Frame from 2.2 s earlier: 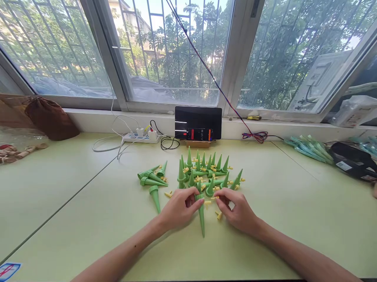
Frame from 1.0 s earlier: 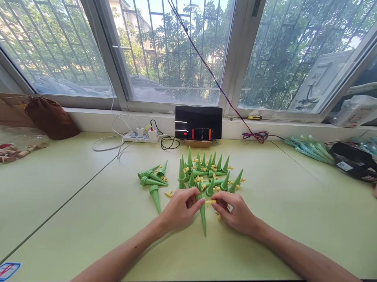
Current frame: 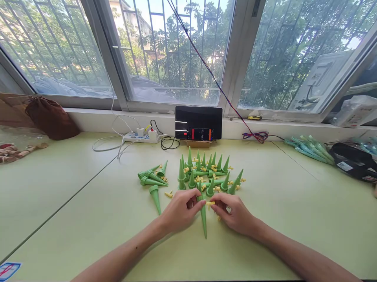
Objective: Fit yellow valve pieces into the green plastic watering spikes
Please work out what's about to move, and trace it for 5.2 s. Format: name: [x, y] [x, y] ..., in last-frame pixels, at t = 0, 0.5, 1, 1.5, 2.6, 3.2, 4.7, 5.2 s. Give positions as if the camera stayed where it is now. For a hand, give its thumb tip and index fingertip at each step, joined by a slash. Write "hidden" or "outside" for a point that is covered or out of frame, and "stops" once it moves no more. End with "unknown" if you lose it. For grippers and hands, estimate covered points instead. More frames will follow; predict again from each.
right hand: [212, 204]/[211, 206] [212, 204]/[210, 208] [212, 205]/[213, 211] [212, 207]/[218, 216] [212, 205]/[224, 214] [211, 204]/[223, 216] [211, 204]/[221, 217] [212, 206]/[216, 214]

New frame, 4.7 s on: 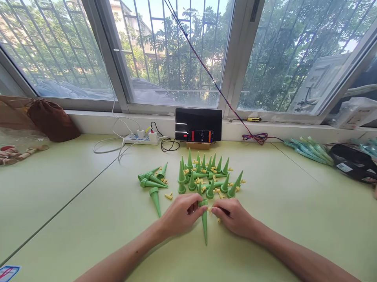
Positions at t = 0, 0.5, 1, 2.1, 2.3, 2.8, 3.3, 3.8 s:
right hand: [211, 206]/[221, 220] [212, 208]/[216, 216] [211, 211]/[223, 219] [212, 213]/[212, 212] [212, 210]/[220, 219] [212, 208]/[216, 216] [211, 208]/[221, 220] [211, 212]/[212, 211]

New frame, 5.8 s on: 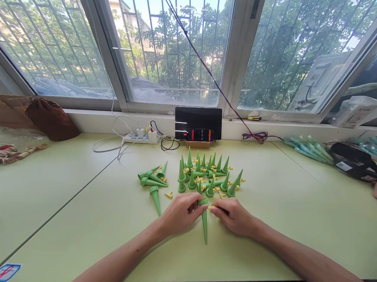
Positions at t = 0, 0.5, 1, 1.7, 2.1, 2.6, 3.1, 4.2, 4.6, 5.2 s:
left hand: [205, 205]/[200, 209] [204, 205]/[200, 208] [205, 211]/[204, 204] [209, 217]/[206, 200] [209, 220]/[209, 201] [209, 217]/[207, 205] stops
right hand: [212, 208]/[224, 216] [212, 211]/[213, 215] [212, 207]/[226, 216] [213, 205]/[226, 216] [211, 207]/[223, 219] [210, 211]/[211, 213] [213, 209]/[223, 218] [212, 209]/[216, 218] [213, 209]/[220, 220] [211, 210]/[212, 216]

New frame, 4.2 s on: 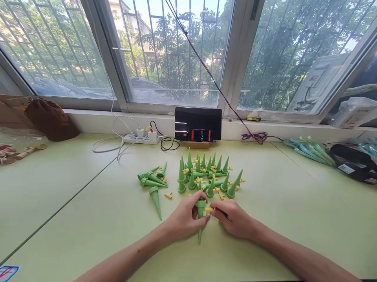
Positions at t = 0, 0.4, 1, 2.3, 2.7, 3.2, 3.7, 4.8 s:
green plastic watering spike: [200, 216] [201, 216] [200, 216] [200, 216] [200, 216] [200, 216] [199, 216] [209, 205]
yellow valve piece: [209, 210] [209, 210] [209, 209] [209, 210] [208, 210] [208, 210] [208, 210] [216, 199]
left hand: [208, 217]/[208, 206] [208, 219]/[208, 207] [208, 216]/[208, 206] [208, 219]/[209, 207] [207, 218]/[209, 206] [207, 219]/[209, 207] [207, 219]/[208, 206] [201, 205]/[210, 191]
right hand: [212, 210]/[216, 218] [213, 210]/[220, 220] [211, 210]/[212, 216] [212, 209]/[218, 220] [212, 210]/[220, 220] [213, 211]/[220, 219] [213, 210]/[219, 219] [218, 195]/[222, 211]

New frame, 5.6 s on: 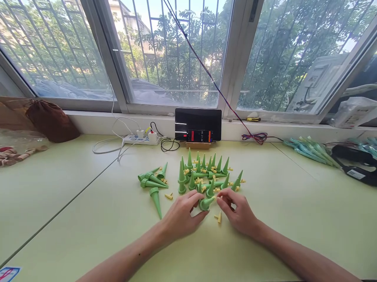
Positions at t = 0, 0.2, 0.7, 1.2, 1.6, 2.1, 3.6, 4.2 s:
green plastic watering spike: [207, 203] [208, 206] [211, 207] [226, 192] [229, 178] [220, 176] [213, 184] [213, 184]
yellow valve piece: [216, 199] hidden hidden hidden hidden hidden [219, 183] [219, 183]
left hand: [205, 210]/[203, 209] [206, 212]/[199, 214] [205, 218]/[198, 217] [206, 210]/[206, 206] [205, 209]/[206, 209] [206, 210]/[207, 211] [209, 219]/[206, 225] [185, 199]/[180, 210]
right hand: [218, 198]/[218, 201] [213, 210]/[210, 204] [213, 209]/[211, 209] [228, 196]/[225, 193] [230, 182]/[227, 178] [223, 178]/[220, 178] [219, 205]/[218, 210] [218, 211]/[220, 222]

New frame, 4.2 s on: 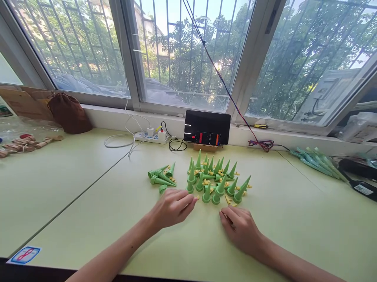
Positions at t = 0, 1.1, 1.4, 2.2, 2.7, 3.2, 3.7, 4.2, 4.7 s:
green plastic watering spike: [163, 190] [170, 204] [193, 217] [200, 208] [203, 206] stops
yellow valve piece: [226, 217] [214, 214] [211, 213] [210, 209] [212, 209] [211, 207] stops
left hand: [193, 198]/[187, 208] [170, 191]/[164, 197] [196, 204]/[194, 204] [200, 193]/[198, 196] [204, 192]/[201, 196] [206, 195]/[200, 201] stops
right hand: [223, 213]/[225, 224] [217, 213]/[219, 220] [210, 215]/[210, 216] [212, 211]/[212, 217] [215, 212]/[212, 216] [214, 211]/[208, 206] [213, 210]/[207, 208] stops

